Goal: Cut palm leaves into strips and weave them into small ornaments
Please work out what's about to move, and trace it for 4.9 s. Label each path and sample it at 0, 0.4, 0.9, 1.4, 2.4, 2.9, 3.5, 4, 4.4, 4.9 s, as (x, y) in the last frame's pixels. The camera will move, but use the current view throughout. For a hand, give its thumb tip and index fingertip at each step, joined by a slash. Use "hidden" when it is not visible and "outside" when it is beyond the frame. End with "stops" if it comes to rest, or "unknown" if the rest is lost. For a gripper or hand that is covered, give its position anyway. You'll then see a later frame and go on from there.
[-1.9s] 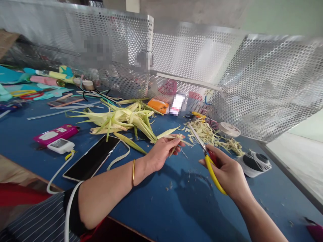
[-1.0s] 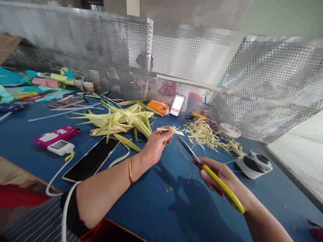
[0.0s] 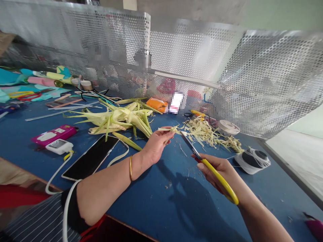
scissors with yellow and red handles: (204, 163) (206, 158) (200, 162) (198, 163) (203, 158) (202, 170) stops
small woven leaf ornament: (174, 129) (173, 129) (174, 130) (176, 134) (179, 135) (186, 140) (194, 156) (189, 150) (190, 154) (189, 155)
left hand: (176, 131)/(173, 129) (176, 131)/(172, 130) (176, 136)/(175, 133) (177, 140)/(177, 138) (177, 136)/(178, 135) (184, 145)/(183, 140) (195, 163)/(194, 156) (194, 155)/(190, 154) (194, 152)/(191, 155) (193, 153)/(189, 156)
right hand: (195, 163)/(190, 160) (198, 160)/(193, 153) (192, 167)/(195, 150) (193, 164)/(193, 150) (201, 161)/(204, 154) (198, 158)/(197, 154) (199, 155)/(198, 160) (195, 155)/(192, 158) (189, 160)/(194, 171) (188, 159)/(190, 169)

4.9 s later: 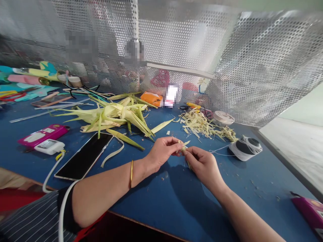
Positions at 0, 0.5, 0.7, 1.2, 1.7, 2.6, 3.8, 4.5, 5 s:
scissors with yellow and red handles: (194, 160) (194, 160) (194, 160) (194, 160) (194, 156) (197, 153) (196, 154) (191, 162) (191, 162)
small woven leaf ornament: (184, 147) (183, 147) (182, 145) (183, 149) (178, 143) (167, 126) (167, 129) (178, 141) (181, 148)
left hand: (187, 144)/(184, 148) (187, 145)/(182, 149) (190, 148)/(182, 149) (188, 155)/(184, 151) (183, 145)/(179, 145) (168, 130)/(168, 129) (169, 132)/(170, 130) (182, 139)/(179, 144) (184, 144)/(182, 149)
right hand: (183, 151)/(185, 160) (183, 150)/(187, 161) (183, 150)/(186, 161) (189, 144)/(189, 153) (196, 159)/(193, 153) (189, 159)/(188, 146) (187, 159)/(184, 152) (192, 149)/(190, 147) (183, 147)/(183, 150)

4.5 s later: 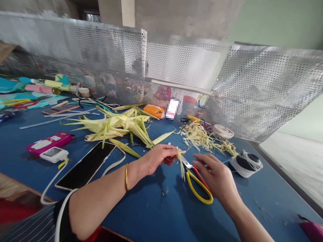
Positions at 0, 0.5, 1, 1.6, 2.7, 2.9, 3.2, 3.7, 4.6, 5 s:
scissors with yellow and red handles: (194, 175) (194, 175) (194, 175) (194, 175) (194, 175) (189, 172) (191, 170) (191, 160) (202, 159) (202, 159)
small woven leaf ornament: (180, 155) (182, 161) (181, 160) (180, 155) hidden hidden hidden hidden hidden hidden
broad tapered pale green leaf: hidden hidden hidden hidden hidden hidden hidden hidden (166, 122) (179, 138)
left hand: (183, 152)/(180, 157) (185, 158)/(183, 163) (186, 159)/(181, 161) (183, 150)/(182, 156) (172, 148)/(171, 148) (163, 138)/(162, 138) (159, 135)/(158, 135) (145, 123)/(145, 124) (163, 133)/(163, 135) (179, 148)/(178, 152)
right hand: (193, 162)/(191, 160) (185, 160)/(184, 163) (178, 164)/(180, 174) (178, 166)/(178, 173) (201, 174)/(201, 173) (208, 192)/(198, 172) (208, 187)/(200, 166) (196, 168)/(196, 159) (181, 145)/(180, 145) (176, 151)/(174, 152)

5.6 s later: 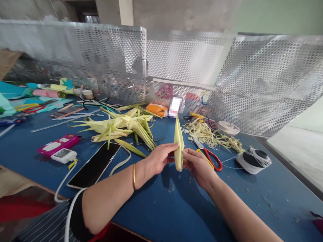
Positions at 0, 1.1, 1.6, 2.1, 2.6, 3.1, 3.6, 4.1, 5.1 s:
scissors with yellow and red handles: (206, 153) (206, 153) (203, 153) (205, 152) (199, 148) (192, 156) (190, 155) (189, 155) (203, 150)
broad tapered pale green leaf: (178, 144) (183, 150) (178, 146) (174, 142) (170, 136) (169, 137) (168, 136) (170, 139) (151, 143)
left hand: (181, 144)/(182, 148) (183, 150)/(181, 149) (175, 144)/(171, 153) (171, 140)/(169, 148) (167, 135)/(166, 142) (167, 135)/(166, 143) (167, 135)/(166, 142) (169, 138)/(165, 146) (155, 129)/(157, 129)
right hand: (181, 150)/(183, 157) (189, 152)/(188, 155) (203, 155)/(202, 153) (205, 155)/(206, 154) (192, 152)/(192, 143) (182, 157)/(183, 149) (181, 155)/(180, 152) (181, 157)/(180, 153) (199, 150)/(200, 151)

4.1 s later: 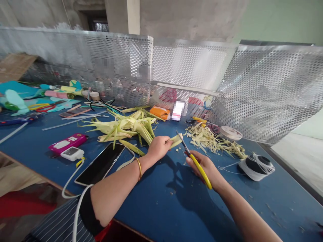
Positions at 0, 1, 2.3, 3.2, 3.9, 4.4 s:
scissors with yellow and red handles: (192, 157) (206, 154) (196, 160) (198, 167) stops
broad tapered pale green leaf: (173, 142) (154, 145) (164, 154) (189, 140) (183, 141) (185, 141)
left hand: (172, 140)/(168, 148) (159, 131)/(160, 132) (173, 143)/(174, 146) (186, 146)/(179, 143) (184, 152)/(183, 149) (185, 147)/(185, 150)
right hand: (184, 160)/(183, 156) (202, 154)/(202, 154) (197, 159)/(197, 156) (194, 151)/(194, 159) (192, 151)/(193, 161) (192, 151)/(194, 157)

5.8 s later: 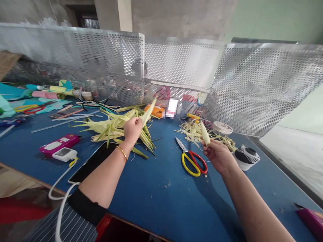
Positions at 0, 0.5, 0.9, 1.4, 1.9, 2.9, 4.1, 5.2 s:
broad tapered pale green leaf: (205, 134) (181, 135) (173, 139) (177, 138) (177, 138) (175, 135) (176, 135) (180, 142)
narrow tapered pale green leaf: (147, 114) (147, 129) stops
left hand: (140, 121)/(142, 122) (182, 145)/(176, 145) (179, 151)/(179, 147) (179, 150)/(181, 142) (173, 153)/(180, 145) (180, 154)/(179, 149) (180, 151)/(180, 148) (181, 149)/(179, 153)
right hand: (204, 142)/(205, 140) (182, 151)/(183, 153) (179, 149)/(181, 155) (182, 148)/(183, 152) (185, 147)/(186, 151) (178, 151)/(180, 155) (178, 153)/(180, 158) (176, 152)/(180, 158)

